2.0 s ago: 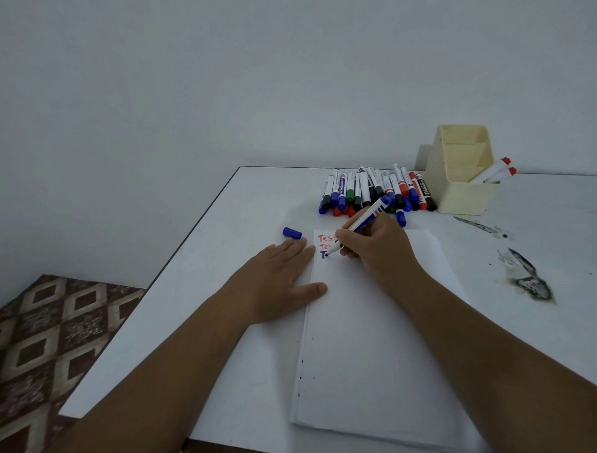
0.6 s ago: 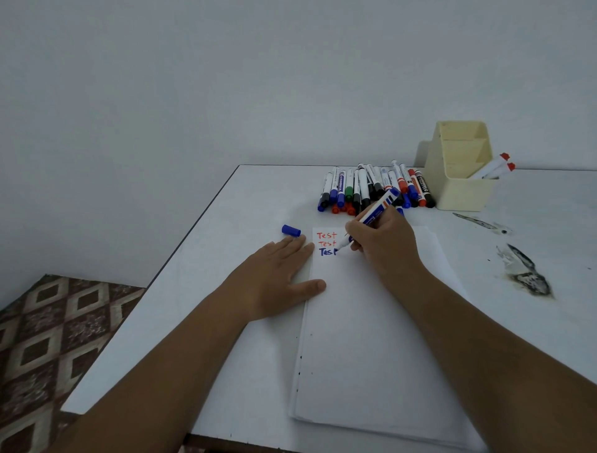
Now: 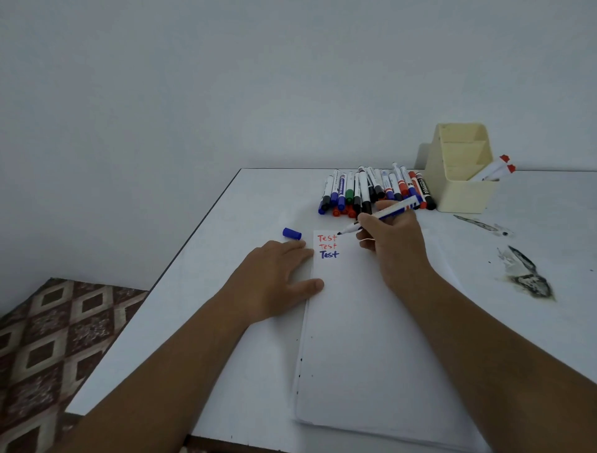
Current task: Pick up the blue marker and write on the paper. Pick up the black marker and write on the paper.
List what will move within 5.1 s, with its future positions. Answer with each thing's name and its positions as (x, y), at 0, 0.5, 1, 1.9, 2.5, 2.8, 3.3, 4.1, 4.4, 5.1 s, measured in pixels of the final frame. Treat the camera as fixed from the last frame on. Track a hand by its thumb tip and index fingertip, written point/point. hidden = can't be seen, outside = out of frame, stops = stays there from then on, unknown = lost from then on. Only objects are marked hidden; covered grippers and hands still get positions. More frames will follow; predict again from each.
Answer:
white marker with blue end: (381, 214) (372, 216) (358, 219) (344, 225) (356, 219) (397, 197) (503, 115) (452, 144) stops
blue marker cap: (292, 234) (295, 236) (300, 233) (305, 235) (322, 234) (363, 207) (471, 148) hidden hidden hidden
left hand: (320, 278)/(312, 245) (288, 241)/(291, 235) (299, 238)/(305, 234) (301, 236)/(307, 238) (340, 260)/(310, 218) (340, 261)/(316, 226) (342, 256)/(319, 221) (340, 252)/(319, 221) (341, 253)/(319, 220) (324, 231)/(313, 215)
right hand: (361, 214)/(374, 207) (375, 208)/(379, 208) (360, 212)/(368, 206) (343, 220)/(352, 219) (361, 210)/(363, 209) (399, 192)/(405, 187) (519, 106)/(537, 73) (458, 134)/(457, 127) (452, 136)/(461, 114) (361, 232)/(364, 216)

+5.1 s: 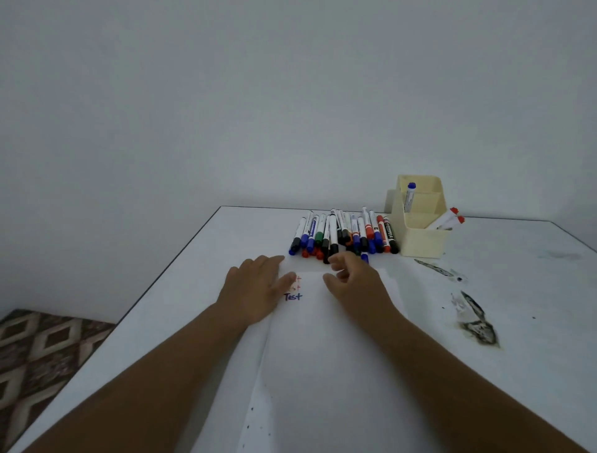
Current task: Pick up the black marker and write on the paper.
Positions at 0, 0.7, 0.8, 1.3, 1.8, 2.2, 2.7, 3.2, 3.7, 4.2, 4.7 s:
white marker with black end: (299, 231) (300, 230) (300, 230) (282, 226) (340, 255) (342, 260) (338, 262) (340, 259) (337, 261) (349, 251) (322, 274)
black marker cap: (296, 243) (296, 244) (296, 243) (272, 236) (314, 260) (298, 262) (281, 263) (267, 265) stops
left hand: (290, 273)/(282, 256) (301, 248)/(293, 239) (302, 247)/(296, 239) (270, 239)/(271, 232) (308, 264)/(312, 257) (329, 265)/(328, 264) (326, 266)/(325, 258) (260, 267)/(272, 253) (283, 304)/(281, 277) (285, 307)/(283, 281) (280, 301)/(284, 275)
right hand: (325, 275)/(328, 259) (324, 275)/(327, 263) (324, 275)/(326, 263) (324, 275)/(327, 263) (348, 246)/(369, 237) (351, 250)/(357, 247) (346, 253)/(349, 250) (350, 250)/(356, 248) (346, 255)/(347, 253) (339, 249)/(349, 237) (303, 281)/(306, 277)

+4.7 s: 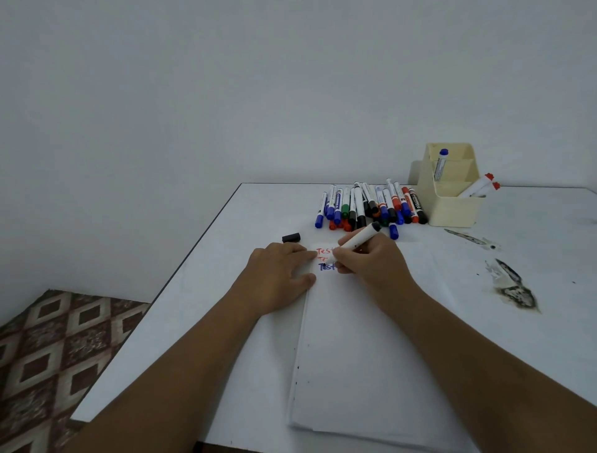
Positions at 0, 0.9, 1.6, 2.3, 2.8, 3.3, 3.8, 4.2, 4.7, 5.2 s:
white marker with black end: (354, 243) (351, 246) (350, 248) (358, 246) (357, 246) (369, 236) (363, 235) (359, 235) (346, 238) (346, 240)
black marker cap: (291, 238) (291, 238) (291, 238) (291, 238) (291, 238) (292, 239) (295, 238) (305, 241) stops
left hand: (312, 271)/(314, 246) (311, 271)/(313, 248) (311, 270)/(312, 248) (312, 271)/(312, 250) (312, 272)/(314, 250) (297, 249)/(294, 233) (293, 242)/(297, 236) (301, 244)/(311, 239) (305, 241)/(310, 238) (305, 246)/(305, 244)
right hand: (336, 250)/(339, 246) (332, 251)/(336, 251) (332, 253)/(339, 255) (341, 251)/(345, 252) (340, 254)/(343, 253) (361, 232)/(363, 230) (358, 233)/(366, 229) (356, 233)/(363, 228) (345, 236)/(353, 233) (344, 237)/(353, 234)

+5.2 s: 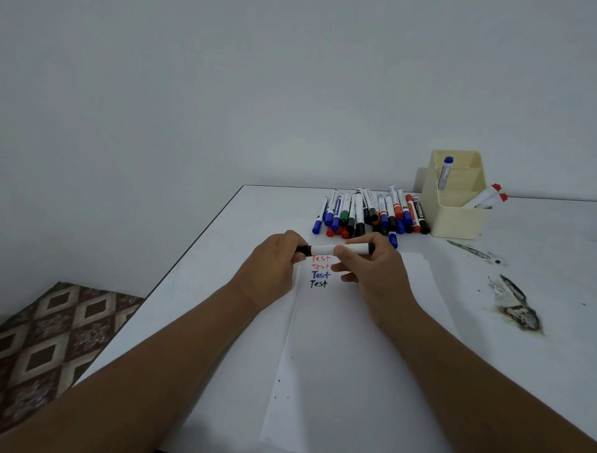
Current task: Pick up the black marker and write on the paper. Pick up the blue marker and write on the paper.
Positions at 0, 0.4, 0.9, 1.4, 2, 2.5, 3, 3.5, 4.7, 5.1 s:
white marker with black end: (338, 249) (345, 250) (382, 219) (491, 127) (456, 137) (439, 161) stops
black marker cap: (303, 250) (311, 254) (346, 221) (462, 161) (440, 160) hidden hidden hidden hidden hidden
blue marker with striped label: (321, 215) (321, 215) (321, 215) (321, 215) (321, 215) (321, 215) (321, 215) (321, 215) (356, 233) (354, 234)
left hand: (298, 253)/(298, 250) (325, 270)/(315, 238) (325, 274)/(312, 243) (318, 265)/(314, 249) (316, 259)/(313, 250) (317, 260)/(313, 249) (316, 254)/(312, 248) (316, 236)/(318, 221) (335, 239)/(331, 240) (336, 245)/(329, 231)
right hand: (337, 245)/(347, 242) (345, 245)/(362, 234) (384, 215)/(403, 203) (497, 117)/(516, 76) (470, 129)/(466, 118) (455, 131)/(451, 119) (353, 217)/(348, 209) (353, 235)/(352, 229) (354, 222)/(356, 229) (360, 219)/(357, 229)

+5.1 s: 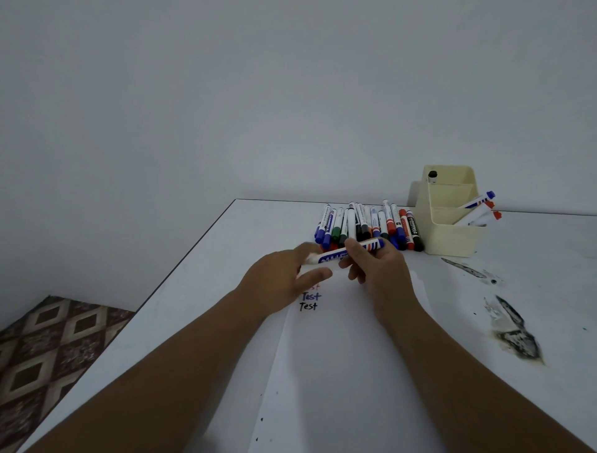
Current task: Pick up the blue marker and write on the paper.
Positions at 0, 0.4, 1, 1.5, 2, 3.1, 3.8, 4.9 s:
blue marker with striped label: (346, 252) (370, 241) (366, 248) (352, 248) (346, 275) (337, 281) (340, 280) (350, 276)
blue marker cap: hidden (300, 257) (316, 257) stops
left hand: (326, 266)/(319, 251) (298, 263)/(301, 251) (302, 302)/(303, 274) (294, 296)/(300, 276) (290, 296)/(299, 276) (291, 305)/(299, 274) (295, 319)/(299, 276) (292, 311)/(300, 278)
right hand: (350, 238)/(348, 249) (380, 228)/(376, 235) (368, 235)/(369, 240) (333, 247)/(352, 241) (316, 285)/(333, 278) (313, 289)/(330, 284) (317, 292)/(332, 286) (326, 286)/(341, 281)

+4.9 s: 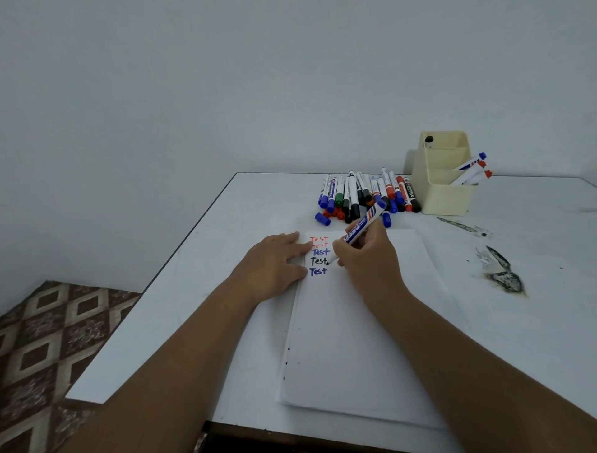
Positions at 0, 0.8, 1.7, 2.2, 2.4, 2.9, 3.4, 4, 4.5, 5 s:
blue marker with striped label: (358, 230) (381, 223) (381, 225) (370, 228) (363, 230) (351, 231) (352, 231) (375, 206) (477, 117) (458, 145)
blue marker cap: (323, 219) (323, 219) (314, 222) (314, 230) (315, 232) (314, 233) (316, 238) (334, 222) (445, 146) hidden
left hand: (304, 266)/(310, 238) (301, 232)/(307, 220) (313, 224)/(319, 221) (315, 236)/(318, 226) (314, 237)/(319, 227) (314, 235)/(320, 231) (325, 240)/(326, 233) (329, 244)/(318, 240) (335, 242)/(327, 231) (336, 244)/(326, 230)
right hand: (336, 240)/(350, 234) (372, 218)/(371, 217) (372, 221)/(371, 217) (359, 224)/(357, 222) (357, 225)/(355, 223) (343, 229)/(345, 224) (343, 229)/(343, 224) (367, 207)/(404, 175) (493, 107)/(504, 79) (466, 135)/(469, 125)

